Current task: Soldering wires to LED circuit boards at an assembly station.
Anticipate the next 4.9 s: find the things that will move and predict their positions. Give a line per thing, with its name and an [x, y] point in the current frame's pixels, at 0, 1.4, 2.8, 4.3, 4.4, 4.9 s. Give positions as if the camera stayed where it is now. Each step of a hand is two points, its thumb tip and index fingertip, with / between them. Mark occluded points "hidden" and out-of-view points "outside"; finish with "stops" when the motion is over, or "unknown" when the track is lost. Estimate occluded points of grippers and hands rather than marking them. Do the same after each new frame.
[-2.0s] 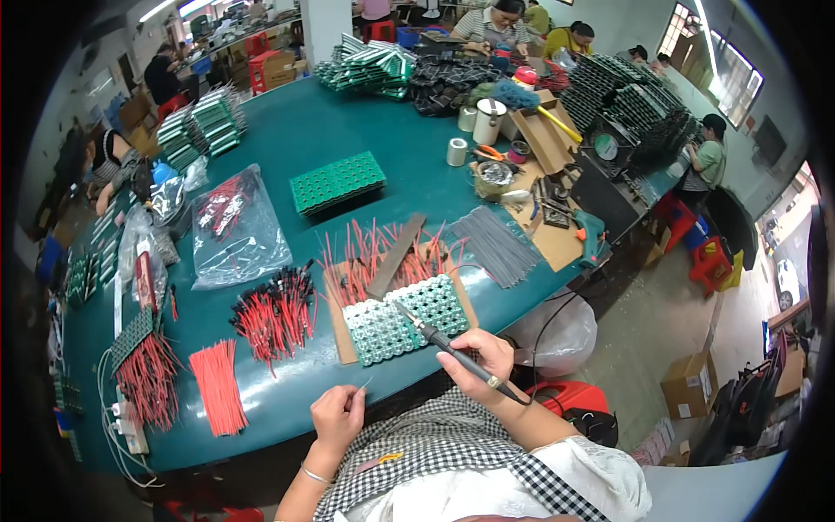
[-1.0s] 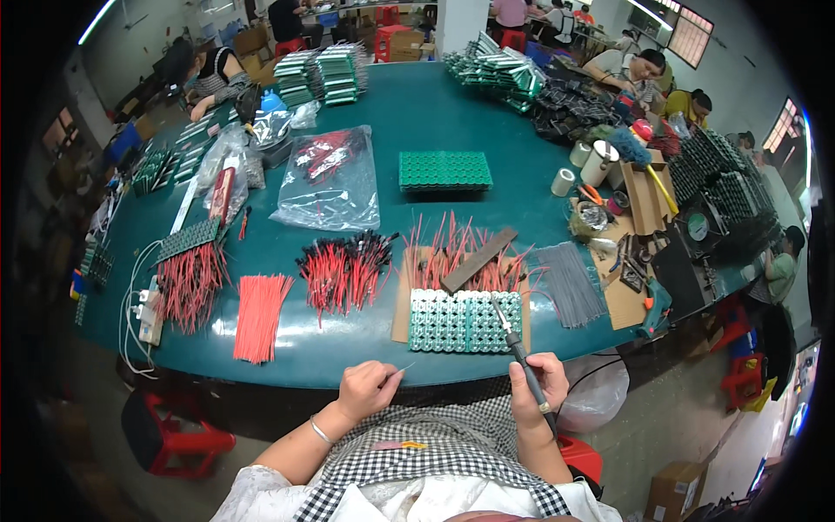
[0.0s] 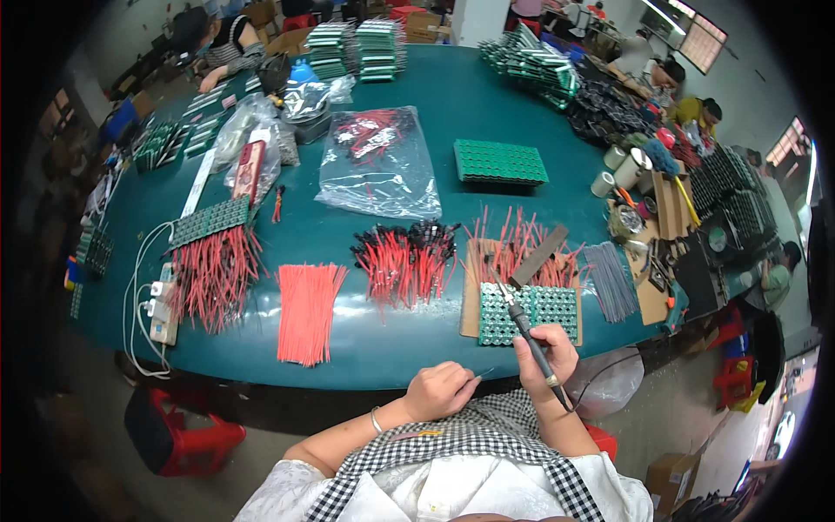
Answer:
black soldering iron: [531, 341] [573, 340] [544, 319] [572, 312] [568, 322] [550, 325]
thin silver solder wire: [484, 373] [474, 321] [493, 299] [485, 303] [491, 310] [493, 310]
left hand: [477, 380]/[470, 379] [466, 328]/[462, 330] [485, 306]/[486, 301] [479, 305]/[480, 303] [482, 319]/[481, 313] [484, 317]/[483, 313]
right hand: [513, 338]/[532, 333] [570, 348]/[584, 341] [541, 329]/[556, 317] [574, 320]/[584, 310] [567, 330]/[579, 319] [547, 334]/[558, 322]

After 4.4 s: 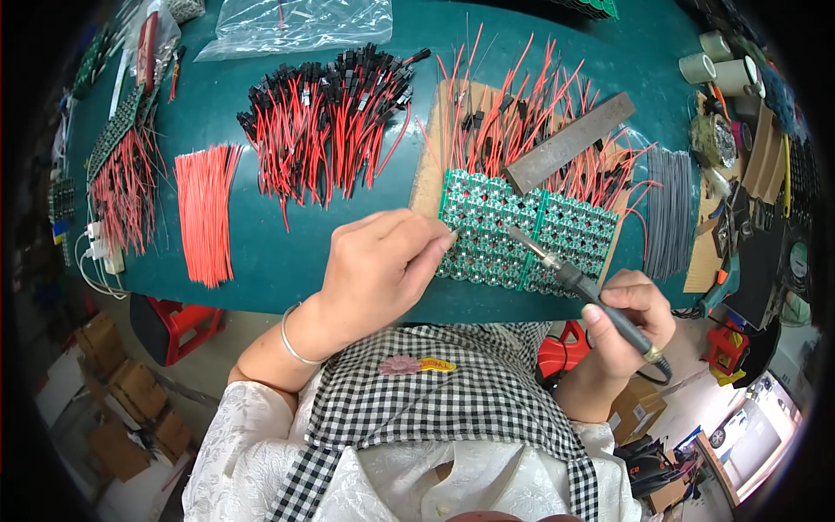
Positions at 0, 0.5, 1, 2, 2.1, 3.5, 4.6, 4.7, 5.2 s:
black soldering iron: [587, 292] [557, 283] [554, 281] [580, 284] [586, 299] [556, 299] [539, 323] [538, 323] [546, 323]
thin silver solder wire: [461, 230] [467, 226] [466, 225] [468, 229] [449, 239] [466, 243] [457, 264] stops
left hand: [442, 241]/[438, 236] [449, 234]/[445, 230] [449, 232]/[448, 228] [447, 234]/[445, 231] [437, 240]/[437, 236] [449, 248]/[448, 244] [437, 272]/[436, 267] [438, 269]/[441, 266] [443, 266]/[445, 262]
right hand: [581, 306]/[607, 297] [547, 295]/[572, 286] [547, 296]/[570, 286] [570, 298]/[593, 286] [577, 315]/[603, 302] [548, 312]/[571, 303] [529, 333]/[553, 326] stops

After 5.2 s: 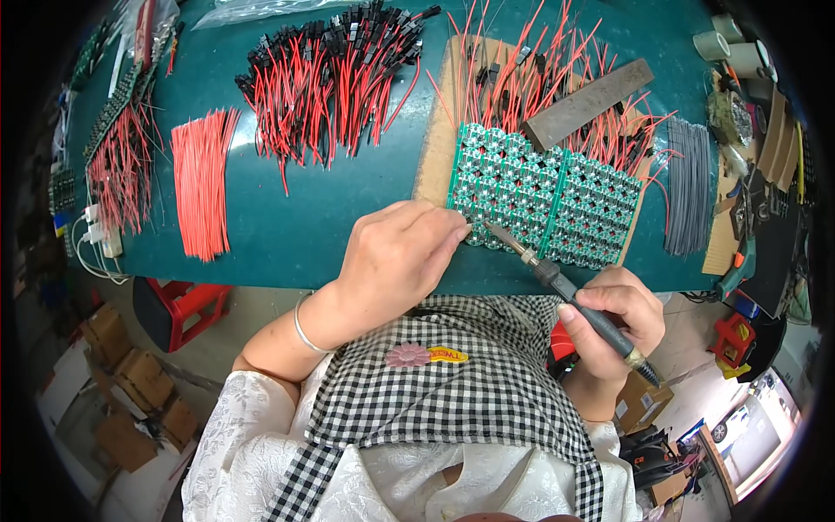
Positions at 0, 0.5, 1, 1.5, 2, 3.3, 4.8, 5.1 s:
black soldering iron: [570, 294] [570, 293] [585, 318] [562, 318] [573, 319] [547, 339] [529, 342] [538, 331]
thin silver solder wire: [476, 226] [479, 224] [468, 246] [469, 246] [472, 246] [455, 258] [434, 245] [455, 236]
left hand: [456, 231]/[458, 225] [463, 229]/[465, 223] [446, 252]/[444, 252] [449, 257]/[446, 253] [452, 255]/[452, 251] [433, 265]/[434, 261] [423, 250]/[417, 251] [435, 242]/[435, 242]
right hand: [557, 307]/[585, 298] [557, 306]/[583, 296] [571, 334]/[602, 323] [547, 327]/[574, 321] [562, 333]/[589, 328] [538, 357]/[569, 353] [510, 354]/[537, 360] [524, 344]/[558, 350]

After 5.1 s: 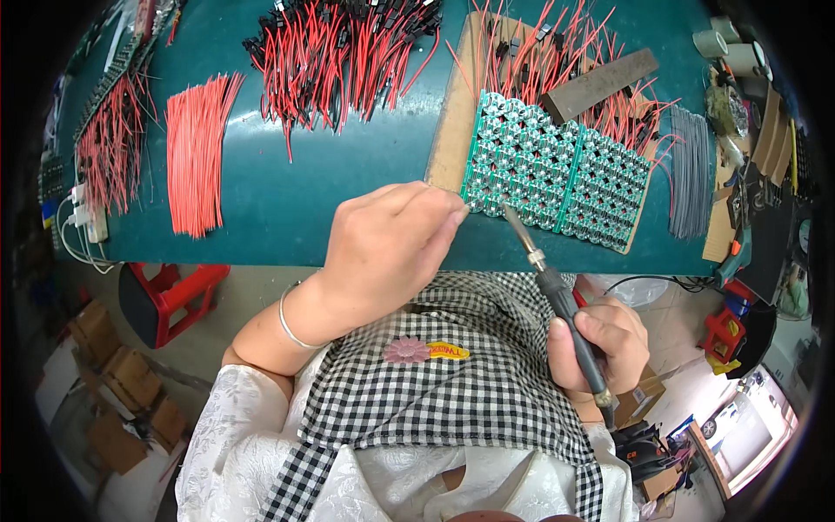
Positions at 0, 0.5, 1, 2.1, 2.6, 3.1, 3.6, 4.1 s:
black soldering iron: [561, 304] [537, 289] [540, 294] [546, 267] [536, 268] [590, 251] [568, 242] [549, 242]
thin silver solder wire: [474, 205] [479, 195] [473, 198] [482, 176] [487, 170] [486, 144] stops
left hand: [452, 212]/[453, 210] [462, 204]/[463, 200] [449, 199]/[449, 200] [462, 192]/[463, 182] [471, 180]/[469, 173] [459, 157]/[457, 149] [466, 160]/[465, 155] [469, 159]/[469, 152]
right hand: [545, 319]/[584, 322] [521, 297]/[552, 301] [524, 308]/[556, 307] [529, 282]/[560, 281] [515, 284]/[549, 277] [568, 273]/[610, 269] [546, 255]/[584, 254] [527, 258]/[563, 250]

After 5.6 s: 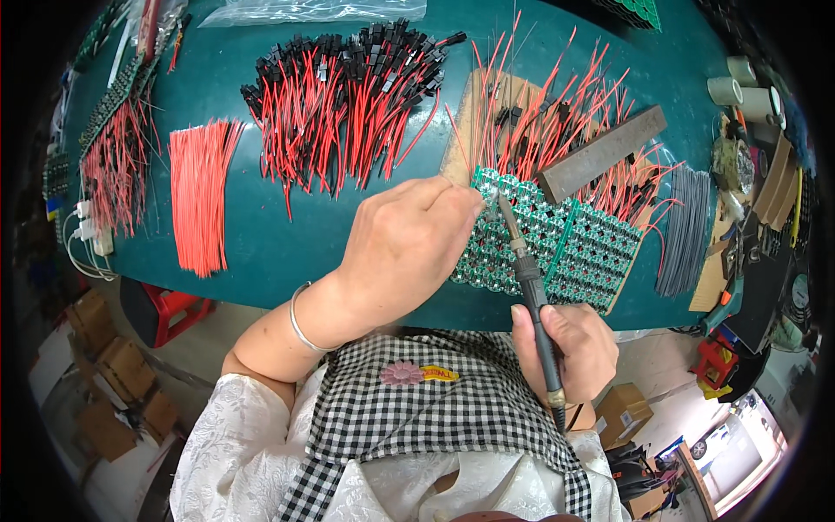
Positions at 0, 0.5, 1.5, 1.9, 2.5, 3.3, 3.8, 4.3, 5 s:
black soldering iron: [536, 299] [548, 304] [584, 282] [581, 270] [599, 301] [564, 302] [590, 296] [574, 290] [561, 322]
thin silver solder wire: [487, 200] [481, 202] [477, 198] [482, 199] [460, 222] [472, 225] [473, 226] [477, 220] [465, 249]
left hand: [468, 210]/[471, 200] [459, 206]/[454, 205] [457, 207]/[459, 201] [463, 204]/[463, 197] [446, 221]/[447, 222] [448, 233]/[449, 228] [453, 232]/[452, 228] [460, 224]/[458, 223] [443, 254]/[443, 253]
right hand: [513, 311]/[549, 313] [529, 314]/[566, 318] [570, 295]/[603, 291] [568, 281]/[597, 276] [588, 320]/[620, 313] [549, 312]/[580, 309] [576, 313]/[606, 303] [562, 303]/[588, 293] [547, 335]/[579, 332]

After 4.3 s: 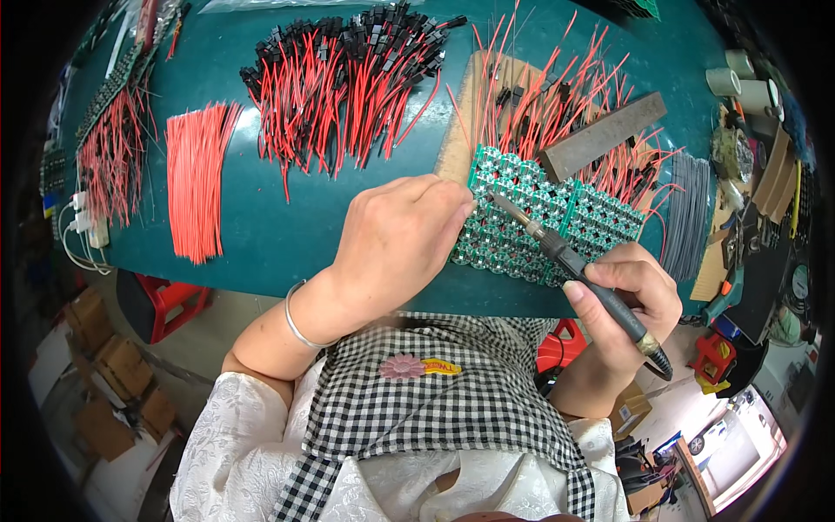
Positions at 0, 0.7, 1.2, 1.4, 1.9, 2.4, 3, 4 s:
black soldering iron: [579, 270] [565, 304] [548, 306] [567, 308] [568, 296] [570, 296] [565, 328] [558, 325]
thin silver solder wire: [479, 200] [467, 229] [469, 226] [465, 228] [474, 221] [478, 219] [466, 254] [465, 249]
left hand: [462, 205]/[460, 203] [445, 235]/[445, 233] [447, 233]/[447, 231] [443, 231]/[443, 230] [452, 226]/[451, 223] [459, 225]/[457, 221] [441, 257]/[441, 257] [448, 252]/[449, 249]
right hand: [566, 284]/[593, 273] [552, 318]/[584, 314] [536, 314]/[567, 314] [551, 319]/[583, 318] [552, 306]/[581, 301] [552, 307]/[582, 299] [554, 346]/[589, 342] [542, 340]/[574, 336]

